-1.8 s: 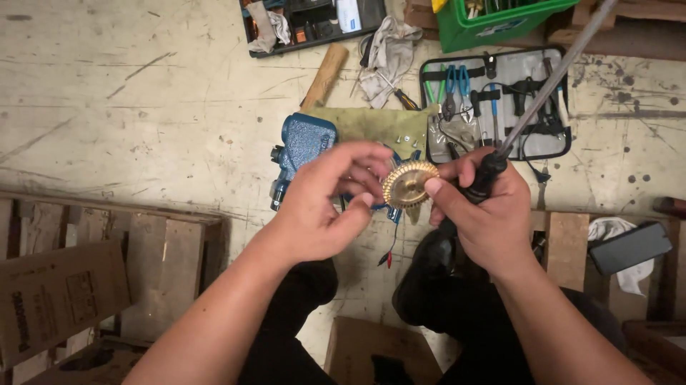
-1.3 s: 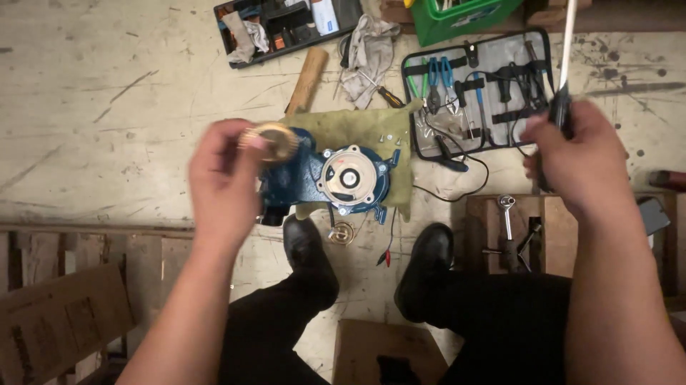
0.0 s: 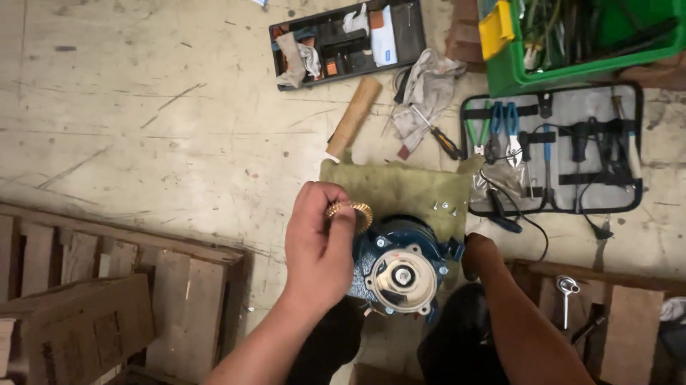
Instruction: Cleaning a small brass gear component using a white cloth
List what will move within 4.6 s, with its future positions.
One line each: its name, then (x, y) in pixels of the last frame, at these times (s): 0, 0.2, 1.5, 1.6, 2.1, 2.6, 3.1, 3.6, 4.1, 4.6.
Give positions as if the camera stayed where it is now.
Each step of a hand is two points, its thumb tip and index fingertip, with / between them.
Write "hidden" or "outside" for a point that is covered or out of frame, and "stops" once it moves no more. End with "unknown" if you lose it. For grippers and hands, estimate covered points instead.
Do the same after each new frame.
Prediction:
brass gear (impeller): (349, 218) (347, 211) (352, 205) (351, 204) (340, 241) (353, 314) (298, 315) (304, 324) (309, 326) (271, 254)
long black-handled screwdriver: (472, 267) hidden hidden hidden hidden (431, 267) stops
small red and whitish abrasive cloth: (405, 152) (405, 152) (410, 134) (412, 119) (463, 220) outside outside outside outside outside
left hand: (340, 206)/(348, 204) (339, 200)/(346, 203) (346, 195)/(351, 203) (347, 192)/(349, 197) (330, 230)/(335, 233) (338, 300)/(348, 294) (282, 312)/(291, 298) (300, 330)/(303, 302) (308, 338)/(309, 299) (260, 256)/(266, 239)
right hand: (465, 254)/(469, 249) (472, 271)/(471, 248) (407, 150)/(401, 151) (417, 132)/(411, 131) (466, 190)/(467, 187) (483, 338)/(467, 324) (485, 332)/(476, 311) (512, 322)/(504, 296) (544, 366)/(528, 329) (472, 291)/(483, 267)

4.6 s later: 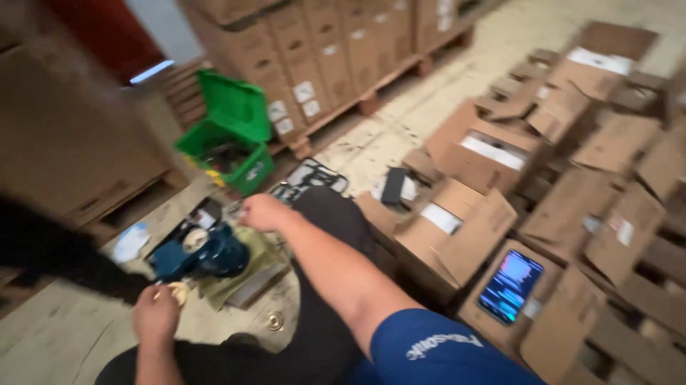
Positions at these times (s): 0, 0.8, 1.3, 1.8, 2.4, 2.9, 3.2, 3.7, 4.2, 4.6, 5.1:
brass gear (impeller): (175, 294) (171, 286) (205, 260) (202, 247) (199, 228) (193, 218) (187, 216) (193, 214) stops
small red and whitish abrasive cloth: (238, 212) hidden hidden (219, 238) (207, 208) (227, 190) (214, 200) (208, 207) (203, 203) (210, 205) (210, 205)
left hand: (164, 289)/(170, 292) (186, 290)/(175, 284) (215, 246)/(214, 250) (210, 239)/(203, 235) (198, 217)/(202, 220) (198, 224)/(187, 210) (193, 222)/(176, 202) (190, 216)/(187, 211) stops
right hand: (239, 222)/(246, 219) (226, 215)/(230, 224) (209, 223)/(211, 230) (217, 238)/(216, 230) (207, 201)/(208, 197) (226, 178)/(224, 180) (212, 204)/(214, 201) (198, 212)/(196, 210) (197, 205)/(199, 210) (203, 210)/(203, 212) (205, 207)/(205, 213)

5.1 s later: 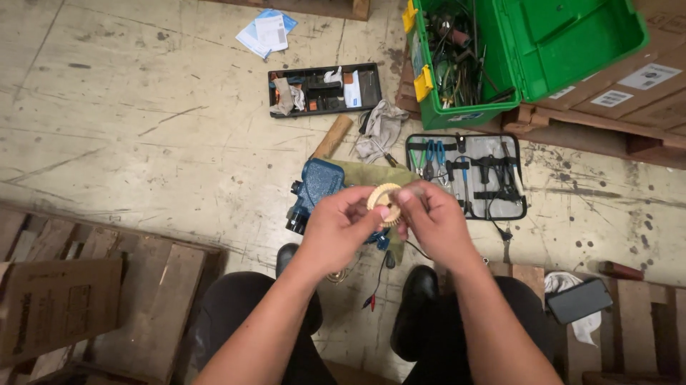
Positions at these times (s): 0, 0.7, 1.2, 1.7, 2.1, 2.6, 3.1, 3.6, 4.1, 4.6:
brass gear (impeller): (387, 204) (382, 205) (372, 193) (379, 196) (376, 195) (385, 199) (382, 199) (376, 200) (376, 196) (382, 201)
small red and whitish abrasive cloth: (411, 199) (409, 203) (432, 182) (402, 190) (398, 194) (403, 193) (401, 199) (435, 172) (414, 192) (407, 197)
left hand: (384, 212)/(385, 192) (383, 216)/(383, 195) (370, 197)/(366, 174) (378, 202)/(372, 185) (375, 201)/(369, 186) (391, 207)/(389, 189) (384, 205)/(380, 189) (375, 206)/(365, 184) (376, 197)/(375, 181) (384, 205)/(375, 187)
right hand: (403, 194)/(396, 202) (396, 201)/(393, 206) (433, 179)/(418, 181) (399, 190)/(392, 187) (392, 197)/(389, 189) (405, 189)/(399, 194) (395, 200)/(398, 205) (438, 176)/(423, 183) (409, 193)/(420, 183) (398, 201)/(400, 188)

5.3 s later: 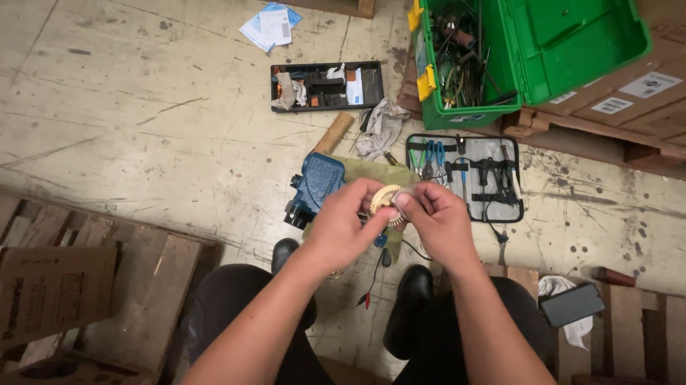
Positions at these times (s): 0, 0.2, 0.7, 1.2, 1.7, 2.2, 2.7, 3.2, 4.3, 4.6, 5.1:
brass gear (impeller): (389, 205) (386, 203) (390, 211) (391, 211) (389, 196) (373, 186) (380, 195) (381, 197) (374, 196) (386, 202) (388, 209)
small red and whitish abrasive cloth: (405, 198) (404, 197) (400, 200) (408, 200) (418, 180) (421, 183) (420, 192) (399, 190) (402, 199) (403, 194) (401, 202)
left hand: (394, 215)/(388, 195) (389, 209)/(386, 190) (394, 218)/(391, 198) (393, 217)/(392, 197) (388, 198)/(385, 178) (376, 193)/(366, 168) (380, 200)/(377, 177) (384, 201)/(383, 184) (376, 190)/(383, 199) (385, 196)/(389, 209) (384, 205)/(393, 224)
right hand: (398, 198)/(401, 195) (396, 205)/(397, 178) (401, 197)/(397, 180) (402, 206)/(399, 183) (421, 183)/(411, 174) (425, 186)/(425, 185) (425, 182)/(416, 182) (400, 193)/(410, 186) (393, 200)/(390, 182) (403, 193)/(401, 186) (397, 204)/(399, 195)

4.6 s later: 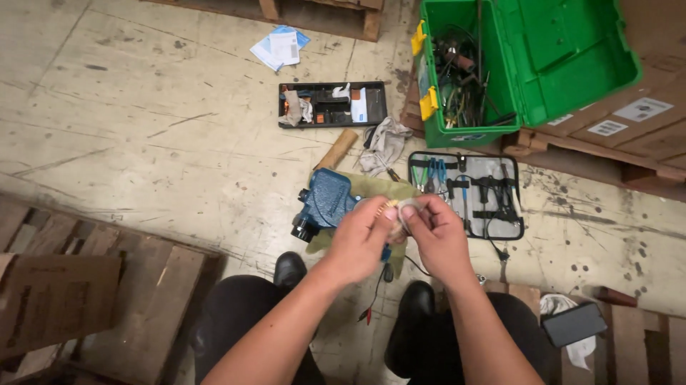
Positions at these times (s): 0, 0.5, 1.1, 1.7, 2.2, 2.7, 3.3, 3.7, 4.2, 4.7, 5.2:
brass gear (impeller): (393, 218) (395, 225) (390, 221) (394, 224) (380, 213) (382, 222) (389, 226) stops
small red and whitish abrasive cloth: (408, 211) (407, 218) (403, 219) (406, 216) (422, 204) (400, 216) stops
left hand: (393, 212)/(396, 224) (392, 221)/(400, 239) (384, 212)/(391, 227) (382, 209)/(394, 227) (357, 197)/(377, 219) (358, 202)/(381, 218) (364, 206)/(389, 228) (371, 211)/(387, 235) (372, 207)/(385, 234) (379, 208)/(383, 232) (384, 212)/(379, 234)
right hand: (408, 210)/(407, 202) (403, 220)/(405, 211) (403, 224)/(405, 201) (405, 221)/(403, 202) (420, 207)/(424, 197) (396, 222)/(403, 212) (398, 225)/(404, 199) (396, 222)/(403, 197) (398, 220)/(405, 198) (397, 218)/(402, 201) (398, 221)/(402, 213)

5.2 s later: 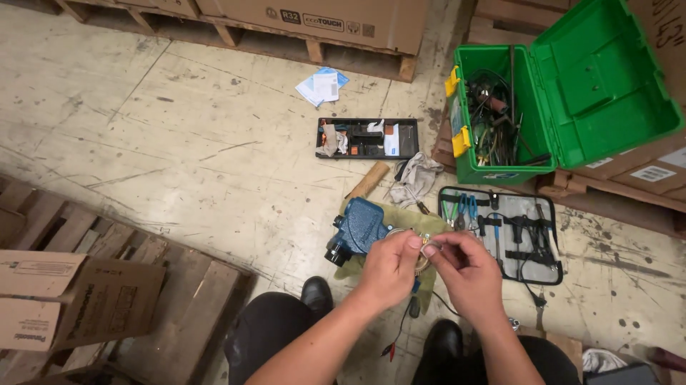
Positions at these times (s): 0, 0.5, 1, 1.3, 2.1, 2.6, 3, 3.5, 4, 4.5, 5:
left hand: (416, 238)/(410, 260) (410, 231)/(411, 253) (412, 235)/(416, 259) (407, 229)/(418, 261) (414, 235)/(417, 268) (399, 227)/(417, 259) (416, 235)/(419, 262) (397, 229)/(413, 261) (411, 231)/(414, 262) (404, 228)/(410, 263) (415, 235)/(411, 265)
right hand: (428, 249)/(432, 242) (429, 250)/(432, 239) (430, 251)/(432, 238) (428, 252)/(428, 234) (429, 252)/(427, 238) (430, 260)/(428, 236) (432, 248)/(428, 248) (442, 242)/(434, 231) (429, 253)/(430, 244) (429, 256)/(431, 232) (427, 246)/(430, 227)

